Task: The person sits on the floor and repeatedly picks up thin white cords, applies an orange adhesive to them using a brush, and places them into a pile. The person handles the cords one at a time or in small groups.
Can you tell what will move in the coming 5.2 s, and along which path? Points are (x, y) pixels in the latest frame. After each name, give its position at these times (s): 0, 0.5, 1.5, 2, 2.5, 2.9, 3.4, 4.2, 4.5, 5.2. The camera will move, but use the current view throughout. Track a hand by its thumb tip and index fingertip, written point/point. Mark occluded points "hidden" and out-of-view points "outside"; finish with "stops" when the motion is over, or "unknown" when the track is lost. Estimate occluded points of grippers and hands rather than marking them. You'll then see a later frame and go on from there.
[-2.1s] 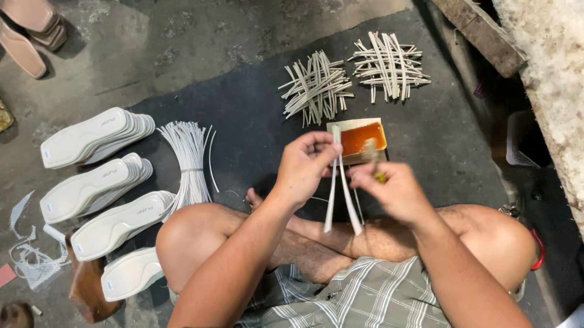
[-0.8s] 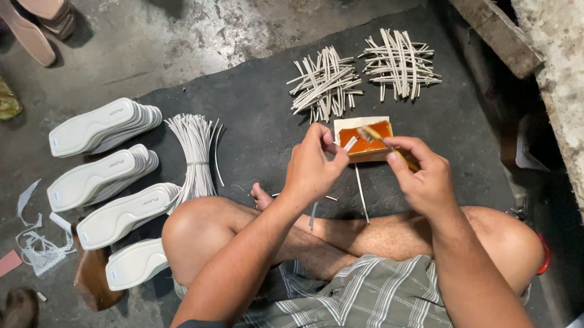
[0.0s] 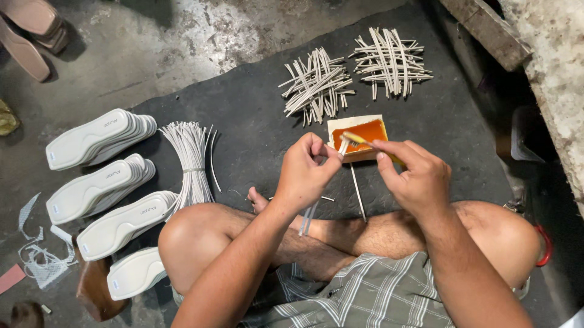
yellow-handled glue brush: (372, 146) (411, 130) (421, 122) (418, 119) (349, 166) (407, 136) (386, 153) (368, 152) (376, 155) (355, 165)
pair of short white cords: (321, 185) (327, 79) hidden hidden hidden hidden hidden hidden hidden hidden
curved short white cord: (327, 199) (327, 199) (327, 199) (327, 199) (305, 197) (352, 177) (346, 181) (330, 203) (325, 195) (321, 143)
straight short white cord: (358, 192) (358, 192) (358, 192) (358, 192) (358, 192) (366, 170) (350, 182) (335, 203) (329, 195) (324, 143)
left hand: (337, 155)/(317, 157) (319, 68)/(315, 66) outside unknown
right hand: (382, 155)/(380, 143) (416, 136)/(418, 123) (425, 131)/(427, 119) (404, 141)/(415, 141) (359, 190)/(363, 182) (369, 166)/(395, 165) (353, 180)/(377, 177) (375, 158)/(377, 148) (385, 157)/(387, 149) (349, 179)/(342, 187)

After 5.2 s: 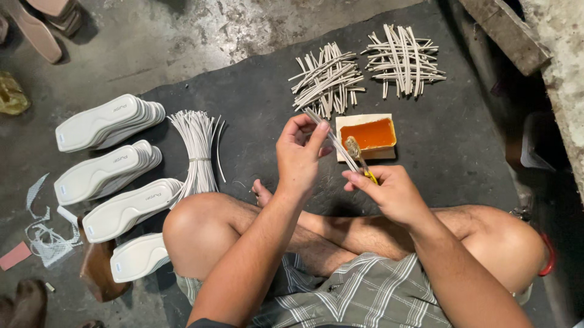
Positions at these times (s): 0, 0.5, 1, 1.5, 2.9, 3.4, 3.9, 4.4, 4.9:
yellow-handled glue brush: (362, 162) (383, 150) (394, 131) (401, 153) (414, 131) (405, 134) (400, 134) (391, 137) (388, 150)
curved short white cord: (329, 139) (334, 145) (333, 186) (332, 183) (322, 102) hidden hidden hidden hidden
straight short white cord: (333, 139) (338, 142) (336, 187) (335, 186) (332, 100) hidden hidden hidden hidden
single thin white cord: (218, 152) (218, 152) (218, 152) (218, 152) (218, 152) (228, 141) (237, 132) (314, 170) (336, 185)
left hand: (324, 126)/(320, 122) (363, 173)/(362, 163) (351, 168)/(348, 160) (344, 161)/(341, 153) (325, 79)/(319, 75) (235, 123)/(229, 115) (230, 139)/(222, 131) (312, 134)/(311, 125) (346, 164)/(350, 146)
right hand: (356, 176)/(349, 185) (374, 164)/(368, 164) (393, 143)/(398, 133) (398, 157)/(396, 148) (418, 137)/(419, 126) (410, 142)/(410, 130) (403, 141)/(403, 131) (396, 147)/(396, 134) (390, 155)/(391, 141)

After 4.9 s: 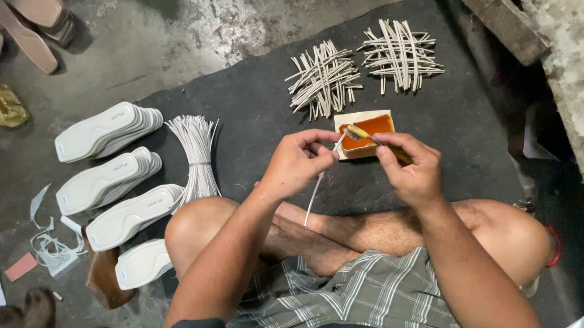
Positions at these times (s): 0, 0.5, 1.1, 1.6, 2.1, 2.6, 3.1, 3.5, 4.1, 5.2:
yellow-handled glue brush: (377, 142) (387, 138) (372, 158) (394, 147) (389, 148) (372, 140) (373, 144) (364, 161) (334, 72) (375, 169)
single thin white cord: (320, 177) (320, 173) (326, 137) (328, 124) (353, 156) (330, 190) (327, 188) (338, 168) (309, 92) hidden
bundle of long white cords: (198, 161) (198, 161) (198, 161) (198, 161) (198, 161) (198, 161) (198, 161) (198, 161) (177, 173) (210, 205)
left hand: (336, 157)/(340, 140) (334, 157)/(340, 141) (320, 123)/(317, 120) (340, 143)/(342, 136) (348, 162)/(351, 151) (344, 152)/(345, 148) (340, 147)/(342, 143) (335, 137)/(335, 134) (204, 163)/(179, 161) (237, 141)/(264, 132)
right hand: (379, 147)/(380, 133) (393, 142)/(393, 132) (355, 170)/(350, 169) (363, 165)/(365, 157) (366, 160)/(366, 156) (379, 146)/(378, 137) (385, 146)/(385, 140) (346, 179)/(347, 174) (330, 90)/(342, 85) (356, 169)/(361, 156)

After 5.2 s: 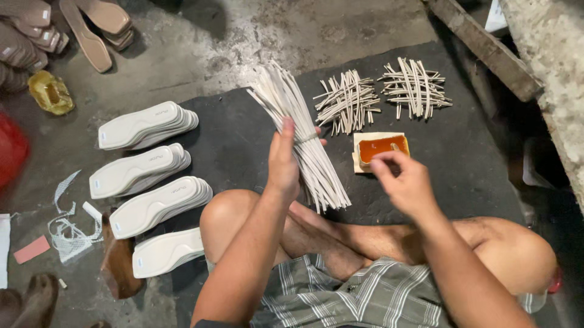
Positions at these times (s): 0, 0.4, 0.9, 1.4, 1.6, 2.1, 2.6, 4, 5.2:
bundle of long white cords: (301, 138) (278, 139) (233, 134) (233, 125) (233, 124) (256, 145) (293, 152) (255, 140) (319, 188)
left hand: (291, 122)/(307, 123) (285, 119)/(287, 121) (207, 97)/(232, 102) (244, 103)/(234, 104) (219, 90)/(215, 96) (243, 104)/(233, 107) (286, 123)/(285, 127) (225, 108)/(231, 111) (202, 96)/(218, 96)
right hand: (376, 167)/(379, 159) (312, 173)/(323, 173) (296, 186)/(303, 182) (265, 176)/(280, 145) (276, 188)/(291, 168) (339, 200)/(346, 186) (317, 205)/(321, 160) (291, 184)/(295, 183) (350, 224)/(346, 202)

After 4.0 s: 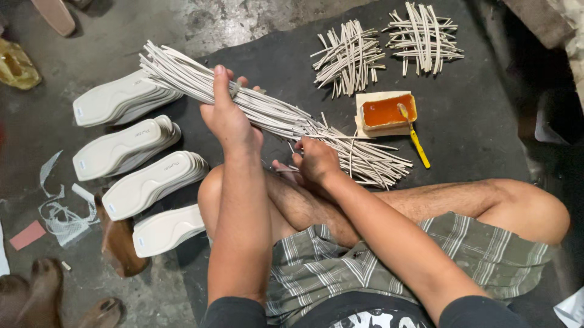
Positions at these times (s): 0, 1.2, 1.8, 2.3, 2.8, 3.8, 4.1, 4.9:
yellow-handled glue brush: (414, 137) (414, 137) (414, 137) (415, 131) (439, 87) (419, 106) (455, 119) (490, 107)
bundle of long white cords: (255, 108) (330, 155) (350, 130) stops
pair of long white cords: hidden hidden (349, 133) (349, 133) (363, 138) (368, 136) (389, 146) (404, 152)
left hand: (220, 71)/(227, 75) (191, 57)/(210, 56) (142, 286)/(122, 295) (328, 154)/(323, 139) (362, 143)/(354, 130) (393, 136)/(389, 127) (392, 131)/(387, 124) (404, 137)/(403, 133)
right hand: (297, 154)/(301, 153) (366, 196)/(361, 173) (396, 162)/(401, 149) (410, 141)/(417, 134) (419, 107)/(422, 110) (394, 131)/(391, 133) (402, 150)/(393, 147) (408, 157)/(409, 152)

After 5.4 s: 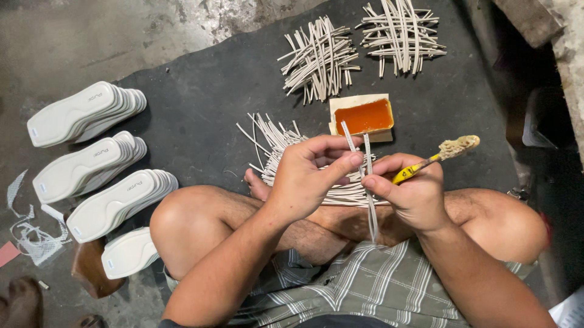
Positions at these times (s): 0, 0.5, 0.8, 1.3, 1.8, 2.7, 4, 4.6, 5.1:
yellow-handled glue brush: (433, 159) (431, 163) (443, 153) (430, 136) (423, 141) (399, 133) (364, 148) (385, 145) (385, 132)
pair of long white cords: (367, 182) (365, 191) (366, 190) (336, 207) (340, 209) (322, 190) (305, 114) (364, 153) (324, 200)
left hand: (357, 161)/(361, 146) (362, 173)/(364, 169) (366, 185)/(370, 183) (368, 190)/(369, 176) (362, 179)/(360, 170) (343, 145)/(342, 138) (285, 83)/(283, 82) (356, 156)/(357, 151) (351, 146)/(352, 139)
right hand: (370, 181)/(373, 173) (370, 185)/(373, 179) (384, 177)/(384, 175) (380, 166)/(378, 166) (378, 158)/(375, 155) (403, 142)/(400, 130) (352, 166)/(348, 172) (372, 158)/(371, 158) (397, 141)/(396, 128)

